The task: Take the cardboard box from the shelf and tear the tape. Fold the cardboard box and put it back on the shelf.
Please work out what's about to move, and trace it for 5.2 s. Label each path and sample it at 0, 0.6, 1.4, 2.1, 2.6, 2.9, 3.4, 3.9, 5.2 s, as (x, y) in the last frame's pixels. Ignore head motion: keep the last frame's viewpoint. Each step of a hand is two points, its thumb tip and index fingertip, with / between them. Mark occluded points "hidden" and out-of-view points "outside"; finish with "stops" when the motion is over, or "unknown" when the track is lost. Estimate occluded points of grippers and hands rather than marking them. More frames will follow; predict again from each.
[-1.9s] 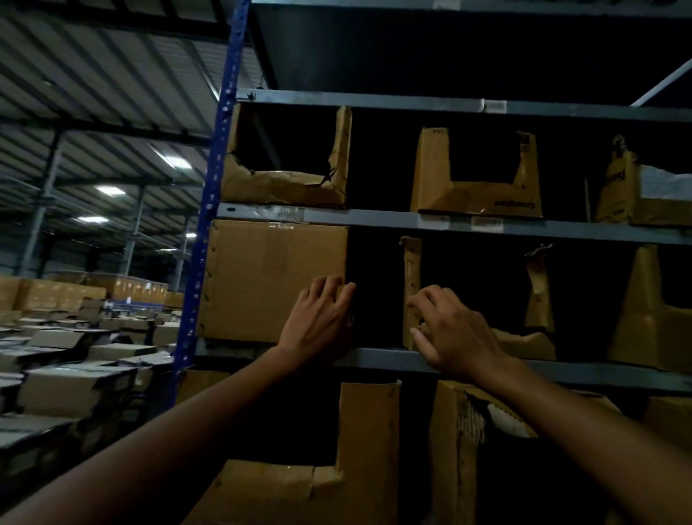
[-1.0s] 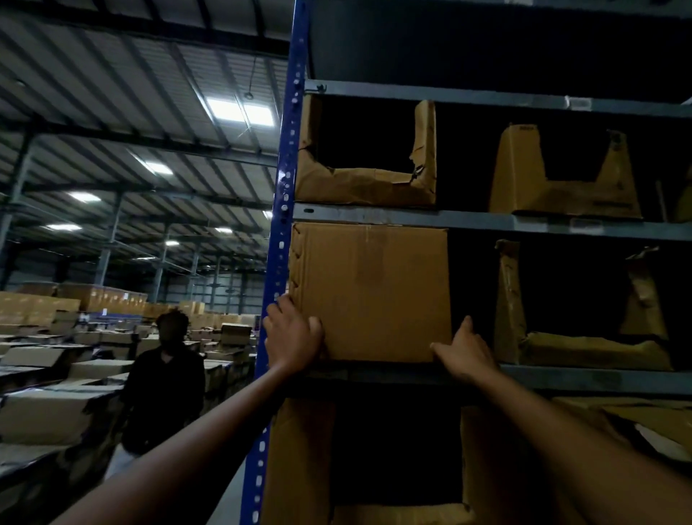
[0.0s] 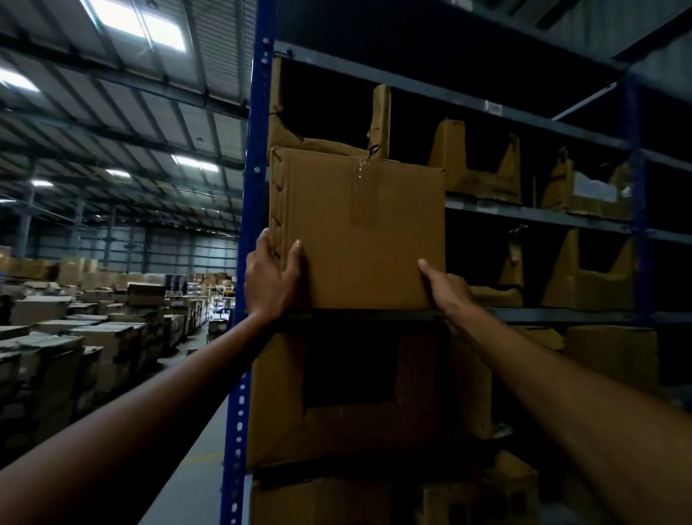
large brown cardboard box: (360, 233) (347, 232) (175, 25) outside outside hidden hidden hidden hidden
left hand: (298, 241)/(274, 233) (209, 217)/(254, 247) (60, 92)/(154, 136) (329, 363)/(344, 341) outside outside unknown
right hand: (420, 254)/(425, 275) (449, 243)/(462, 264) (240, 5)/outside outside outside outside outside outside outside

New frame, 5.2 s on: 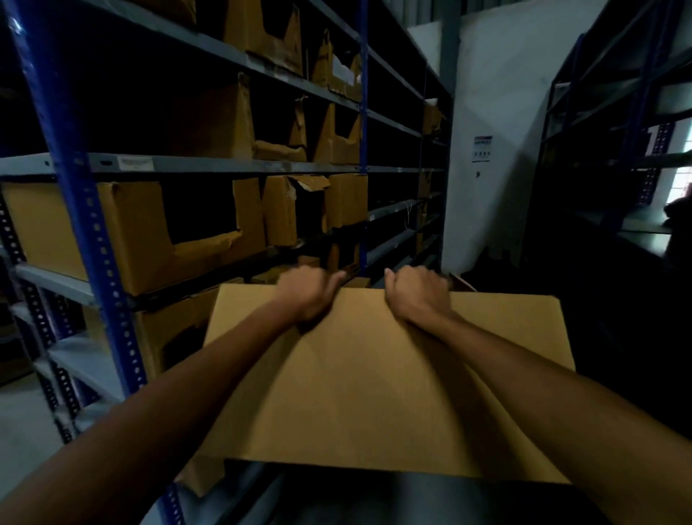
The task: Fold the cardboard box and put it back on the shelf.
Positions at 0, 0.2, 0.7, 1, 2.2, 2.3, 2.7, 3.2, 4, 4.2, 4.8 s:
large brown cardboard box: (384, 379) (374, 382) (380, 403) (401, 413) (388, 398) (390, 383) (396, 317) (392, 208) (264, 123) (241, 117) (247, 105)
left hand: (343, 268)/(321, 295) (355, 278)/(333, 307) (368, 287)/(360, 319) (343, 301)/(338, 330) (325, 302)/(328, 294) (327, 290)/(332, 280) (348, 245)/(327, 232) (306, 143)/(301, 111) outside outside outside
right hand: (387, 268)/(401, 294) (359, 272)/(377, 286) (367, 287)/(384, 293) (384, 306)/(395, 305) (437, 309)/(482, 287) (441, 314)/(484, 307) (470, 262)/(473, 256) (493, 170)/(496, 156) (369, 81)/(387, 53) (347, 76)/(360, 57) (313, 57)/(361, 18)

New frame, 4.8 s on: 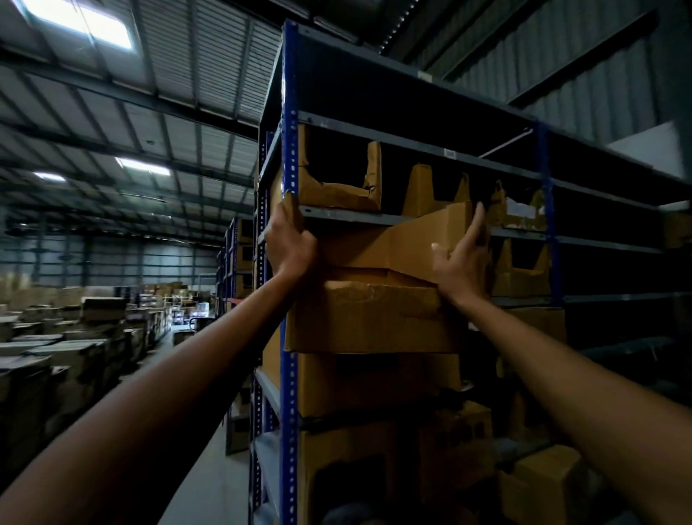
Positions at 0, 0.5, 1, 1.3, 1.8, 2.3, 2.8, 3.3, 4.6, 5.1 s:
large brown cardboard box: (376, 286) (373, 281) (368, 274) (357, 271) (334, 270) (320, 270) (315, 270) (314, 268) (317, 267) (321, 267)
left hand: (301, 232)/(289, 208) (338, 217)/(316, 188) (401, 256)/(373, 269) (382, 255)/(362, 269) (344, 261)/(336, 273) (336, 263)/(321, 273) (337, 262)/(319, 271) (331, 262)/(318, 271) stops
right hand: (436, 241)/(481, 205) (412, 286)/(432, 290) (416, 269)/(431, 276) (395, 271)/(408, 275) (362, 269)/(370, 273) (347, 268)/(351, 270) stops

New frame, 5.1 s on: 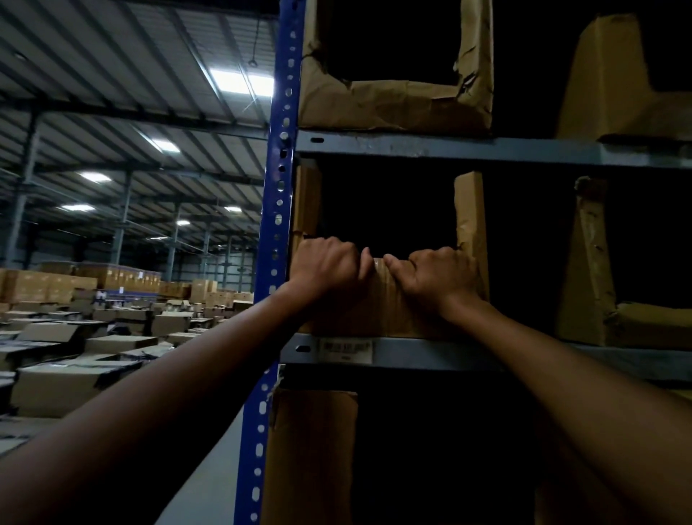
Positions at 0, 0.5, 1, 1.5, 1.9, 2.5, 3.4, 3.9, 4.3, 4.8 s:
left hand: (368, 246)/(344, 269) (367, 245)/(340, 270) (363, 286)/(346, 249) (377, 324)/(367, 278) (520, 330)/(502, 268) outside outside outside outside outside
right hand: (387, 254)/(414, 275) (390, 251)/(416, 271) (401, 278)/(418, 253) (422, 322)/(422, 261) (530, 320)/(510, 260) outside outside outside outside outside

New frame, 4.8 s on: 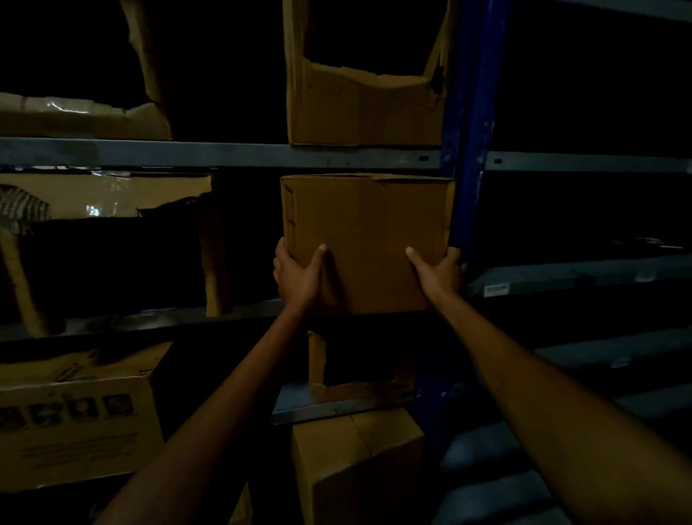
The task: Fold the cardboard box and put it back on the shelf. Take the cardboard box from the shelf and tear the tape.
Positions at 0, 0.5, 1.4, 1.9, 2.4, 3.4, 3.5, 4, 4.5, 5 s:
small brown cardboard box: (368, 245) (365, 252) (257, 320) outside hidden hidden hidden hidden hidden hidden
left hand: (324, 243)/(282, 238) (324, 264)/(271, 252) (155, 336)/(178, 295) outside unknown
right hand: (406, 246)/(441, 247) (395, 271)/(462, 261) (277, 371)/(401, 365) unknown

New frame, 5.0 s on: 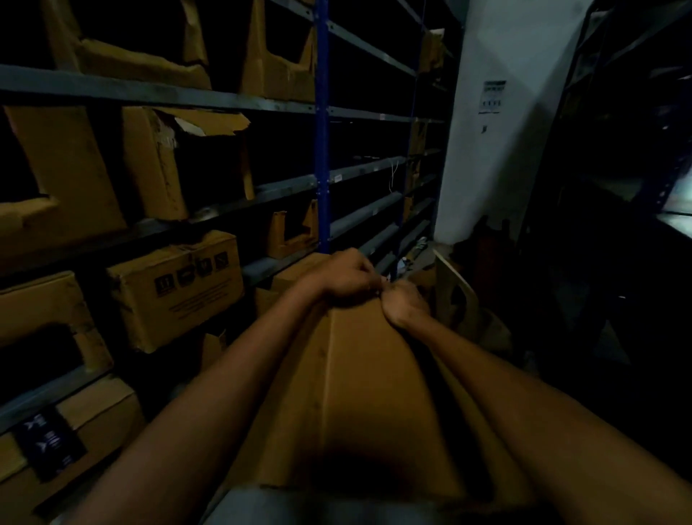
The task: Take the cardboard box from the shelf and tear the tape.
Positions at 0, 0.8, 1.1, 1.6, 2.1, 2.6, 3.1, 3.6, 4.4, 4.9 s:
small brown cardboard box: (378, 401) (412, 379) (417, 366) (394, 364) (410, 419) (398, 417) (370, 353) (374, 335) (367, 189) (375, 160)
left hand: (386, 278)/(371, 295) (324, 261)/(311, 288) (372, 270)/(358, 299) (347, 269)/(339, 303) (361, 289)/(353, 312) (352, 313)/(344, 302) (298, 301)/(283, 304) (343, 282)/(324, 276) (304, 158)/(289, 138) (328, 149)/(312, 128)
right hand: (380, 273)/(382, 302) (411, 270)/(422, 295) (380, 263)/(393, 276) (381, 261)/(406, 265) (383, 290)/(390, 280) (354, 264)/(355, 271) (429, 290)/(463, 264) (434, 291)/(451, 277) (438, 160)/(453, 133) (421, 139)/(433, 118)

